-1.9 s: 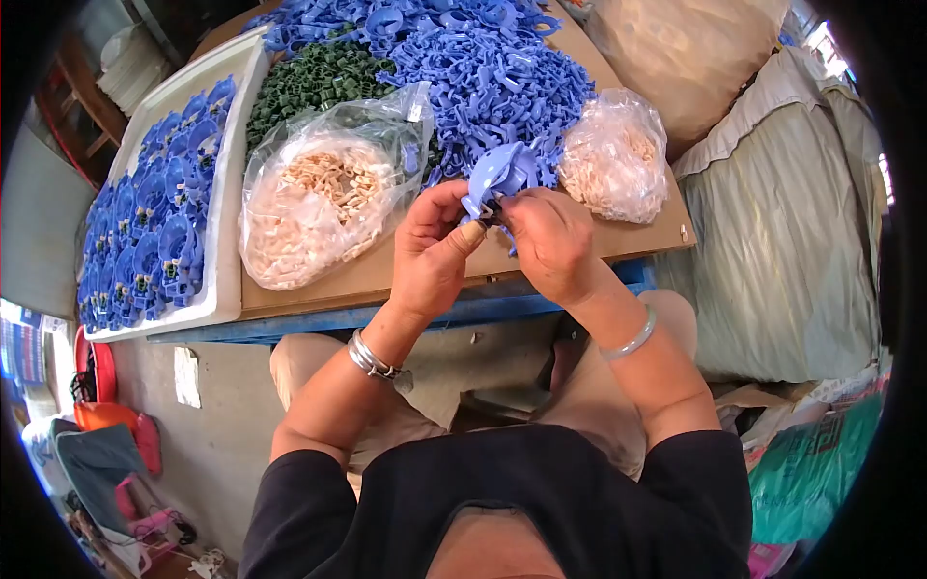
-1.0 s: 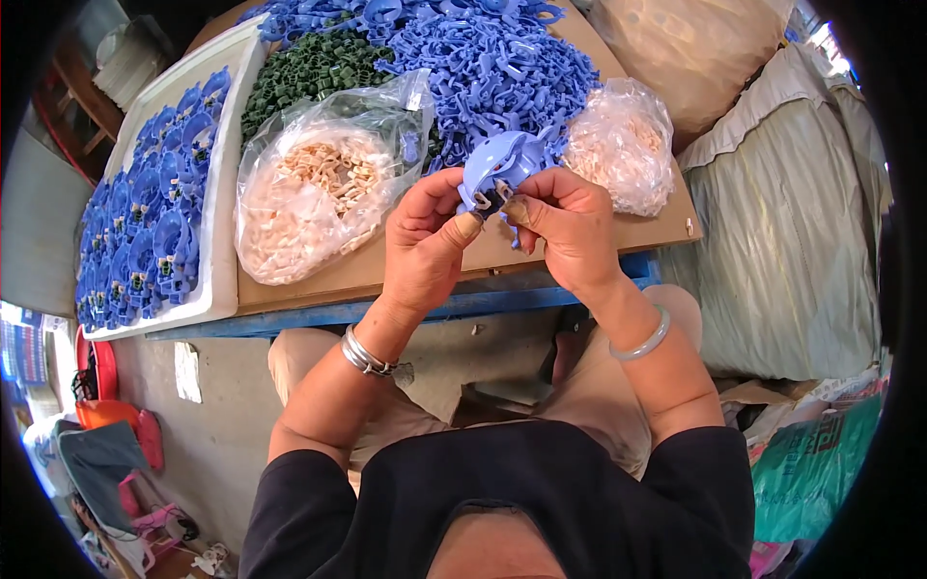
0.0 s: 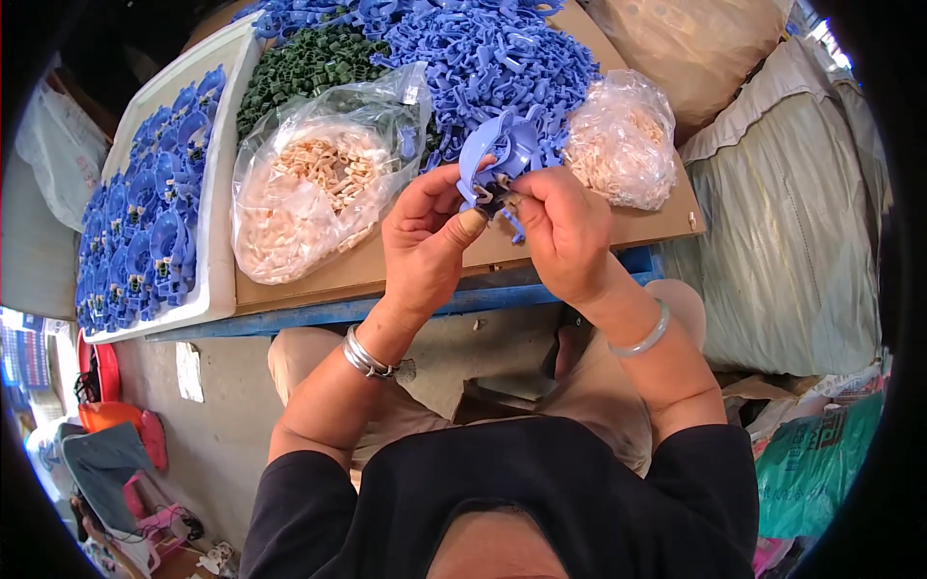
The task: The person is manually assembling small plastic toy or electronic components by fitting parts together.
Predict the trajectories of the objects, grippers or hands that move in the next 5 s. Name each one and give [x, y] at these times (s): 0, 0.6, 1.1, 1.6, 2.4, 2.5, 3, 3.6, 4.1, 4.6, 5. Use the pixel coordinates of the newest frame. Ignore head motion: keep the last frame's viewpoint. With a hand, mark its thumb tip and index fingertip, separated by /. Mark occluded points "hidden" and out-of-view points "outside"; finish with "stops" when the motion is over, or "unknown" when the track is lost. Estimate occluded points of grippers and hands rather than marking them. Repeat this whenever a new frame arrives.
blue ring-shaped toy body shell: [497, 159] [488, 158] [467, 152] [483, 155] [482, 153] [485, 154] [502, 170] [487, 154] [488, 154] [497, 160] [470, 155]
small beige plastic peg: [504, 182] [501, 187] [492, 181] [499, 178] [496, 176] [498, 178] [496, 180] [494, 182] [497, 179] [500, 187] [484, 175]
left hand: [481, 216]/[469, 162] [478, 207]/[471, 166] [455, 185]/[452, 155] [467, 203]/[458, 161] [471, 210]/[454, 158] [472, 211]/[455, 159] [491, 228]/[471, 177] [474, 206]/[460, 161] [466, 193]/[464, 158] [472, 198]/[470, 158] [452, 182]/[460, 159]
right hand: [524, 193]/[522, 184] [512, 186]/[509, 180] [517, 191]/[512, 184] [528, 187]/[524, 177] [522, 191]/[523, 182] [521, 192]/[521, 183] [514, 197]/[515, 195] [505, 190]/[502, 183] [515, 185]/[522, 172] [506, 191]/[536, 167] [512, 160]/[520, 150]

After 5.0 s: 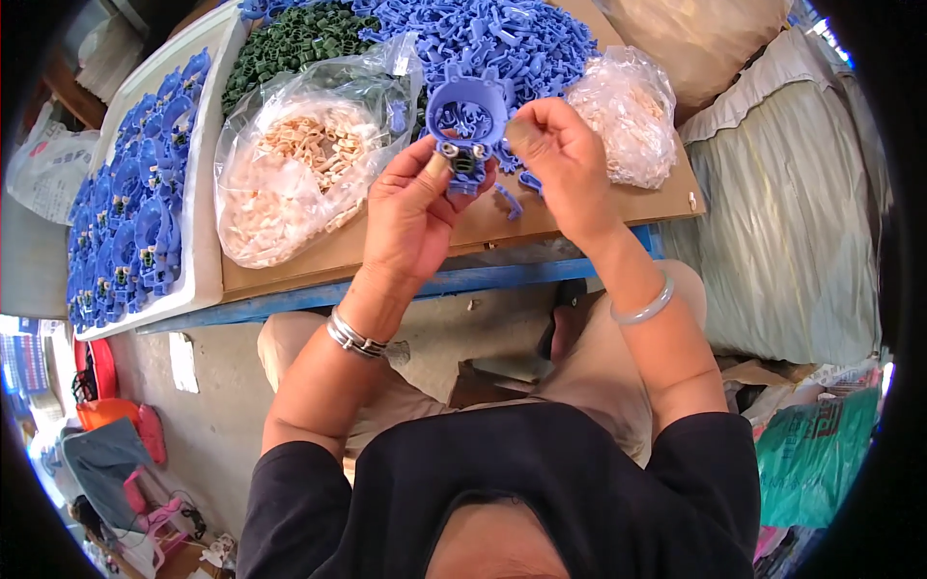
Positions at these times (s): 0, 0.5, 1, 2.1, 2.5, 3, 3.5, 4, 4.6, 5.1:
blue ring-shaped toy body shell: [465, 129] [443, 128] [450, 128] [511, 149] [469, 129] [458, 133] [444, 128] [445, 127] [460, 132] [468, 136]
small beige plastic peg: [479, 151] [455, 147] [462, 148] hidden hidden hidden hidden hidden hidden hidden
small blue toy arm piece: [510, 203] [510, 203] [503, 204] [518, 192] [518, 192] [503, 187] [477, 197] [475, 196] [511, 156] [497, 158]
left hand: [446, 157]/[455, 134] [416, 151]/[441, 136] [420, 151]/[442, 134] [472, 190]/[482, 152] [449, 167]/[445, 144] [427, 161]/[436, 143] [416, 152]/[423, 137] [417, 153]/[424, 134] [429, 160]/[439, 143] [446, 166]/[452, 149]
right hand: [510, 134]/[518, 125] [533, 207]/[517, 201] [524, 214]/[511, 202] [541, 166]/[534, 143] [549, 151]/[540, 124] [538, 201]/[519, 196] [511, 194]/[497, 188] [489, 214]/[496, 202] [524, 153]/[516, 149] [514, 157]/[507, 139]

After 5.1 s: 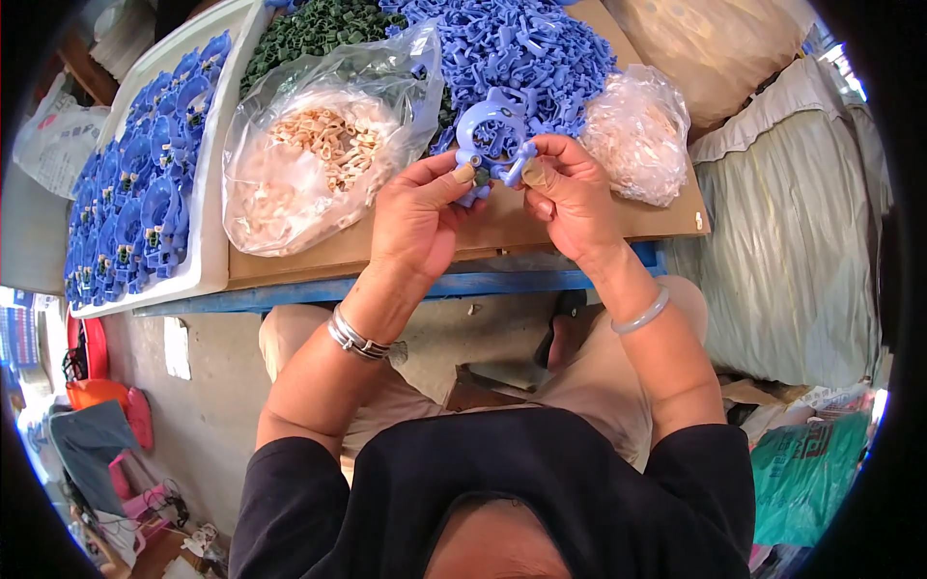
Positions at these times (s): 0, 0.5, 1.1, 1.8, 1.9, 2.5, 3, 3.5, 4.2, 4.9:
blue ring-shaped toy body shell: [490, 140] [497, 138] [497, 138] [478, 142] [476, 143] [514, 169] [517, 168] [514, 173] [508, 162] [514, 178]
small blue toy arm piece: [517, 164] [521, 162] [522, 159] [501, 153] [500, 154] [518, 203] [524, 206] [529, 211] [524, 200] [522, 212]
small blue toy arm piece: hidden hidden hidden [556, 189] [556, 183] [541, 188] [526, 194] [517, 190] [509, 177] [552, 142]
left hand: [466, 168]/[472, 152] [474, 172]/[473, 149] [477, 171]/[483, 151] [453, 168]/[460, 151] [453, 169]/[459, 151] [496, 191]/[502, 176] [501, 194]/[506, 173] [500, 198]/[506, 185] [479, 174]/[489, 162] [474, 168]/[491, 172]
right hand: [533, 164]/[528, 146] [531, 165]/[534, 142] [522, 172]/[514, 131] [571, 196]/[568, 180] [573, 192]/[568, 175] [546, 192]/[535, 187] [551, 185]/[546, 178] [543, 178]/[536, 165] [525, 178]/[522, 171] [560, 133]/[550, 122]

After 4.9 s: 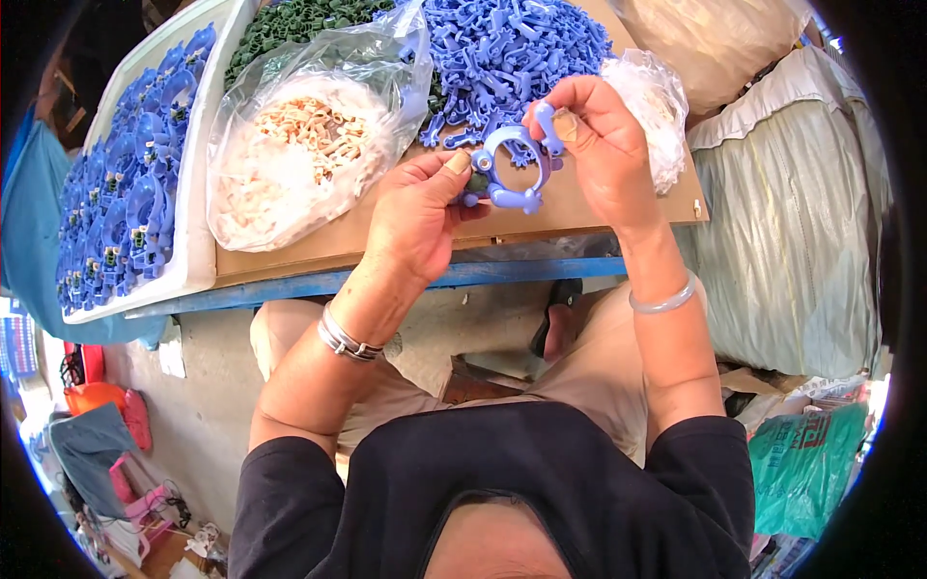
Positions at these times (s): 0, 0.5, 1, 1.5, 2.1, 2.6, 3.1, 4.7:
small blue toy arm piece: [547, 127] [535, 150] [497, 176] [508, 163] [513, 174] [513, 169] [512, 162] [501, 175]
left hand: [466, 155]/[483, 159] [463, 155]/[481, 159] [472, 159]/[479, 151] [475, 160]/[481, 151] [484, 171]/[489, 160] [483, 170]/[487, 160] [481, 169]/[483, 156] [473, 162]/[482, 175]
right hand: [555, 118]/[545, 107] [548, 154]/[530, 137] [521, 181]/[510, 171] [528, 168]/[522, 147] [525, 175]/[530, 154] [523, 171]/[525, 158] [523, 168]/[525, 143] [528, 184]/[515, 166]

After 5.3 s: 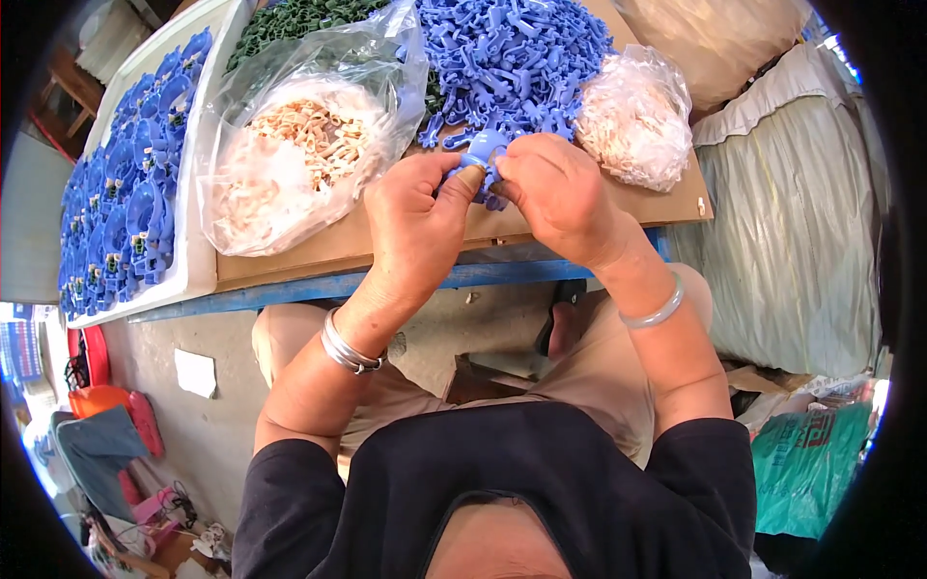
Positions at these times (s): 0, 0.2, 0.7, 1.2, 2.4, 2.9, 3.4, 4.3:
blue ring-shaped toy body shell: [485, 159] [484, 165] [487, 170] [484, 170] [435, 175] [446, 171] stops
left hand: [471, 171]/[464, 160] [472, 169]/[469, 168] [470, 164]/[474, 157] [461, 161]/[465, 149] [422, 151]/[430, 139] [425, 147]/[436, 136] [428, 142]/[441, 131] [436, 148]/[444, 136]
right hand: [514, 183]/[507, 169] [516, 185]/[503, 172] [517, 186]/[502, 170] [509, 186]/[507, 178] [456, 187]/[469, 185] [465, 174]/[471, 170] [460, 172]/[470, 169] [459, 177]/[469, 162]

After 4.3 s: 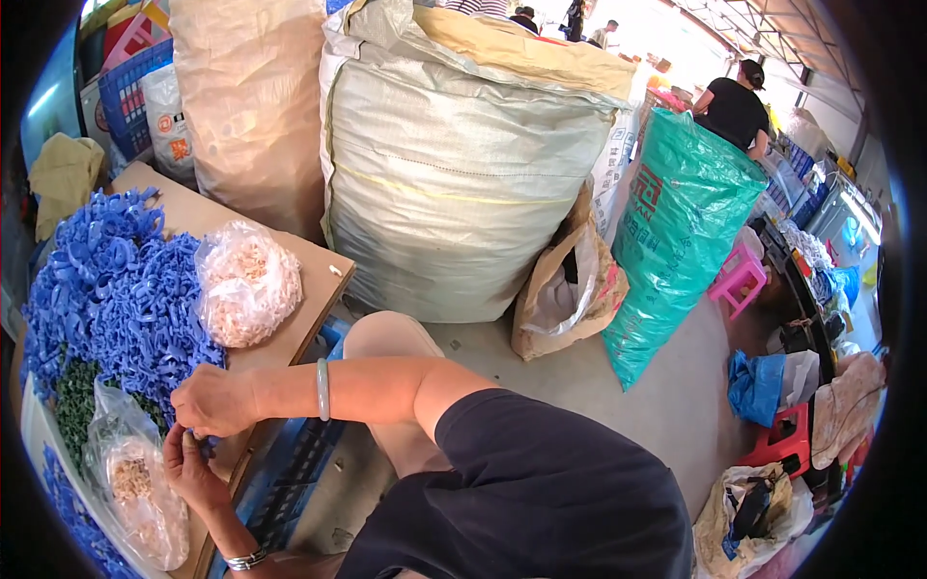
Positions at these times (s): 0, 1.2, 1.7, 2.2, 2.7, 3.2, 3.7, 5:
blue ring-shaped toy body shell: [197, 439] [186, 445] [183, 398] [187, 397] [189, 391] [130, 436] hidden [46, 447]
small blue toy arm piece: hidden hidden [203, 405] [208, 402] [208, 387] [145, 430] hidden hidden
small blue toy arm piece: hidden hidden [169, 390] [182, 401] [188, 393] [132, 440] hidden hidden
left hand: [184, 432]/[183, 420] [170, 447]/[169, 433] [178, 430]/[169, 411] [170, 430]/[176, 406] [178, 429]/[188, 404] [134, 476]/[136, 436] unknown
right hand: [204, 438]/[201, 424] [209, 448]/[210, 439] [188, 363]/[185, 357] [190, 354]/[182, 357] [194, 327]/[188, 333] [201, 323]/[197, 328] [217, 319]/[214, 323] [236, 354]/[233, 354]

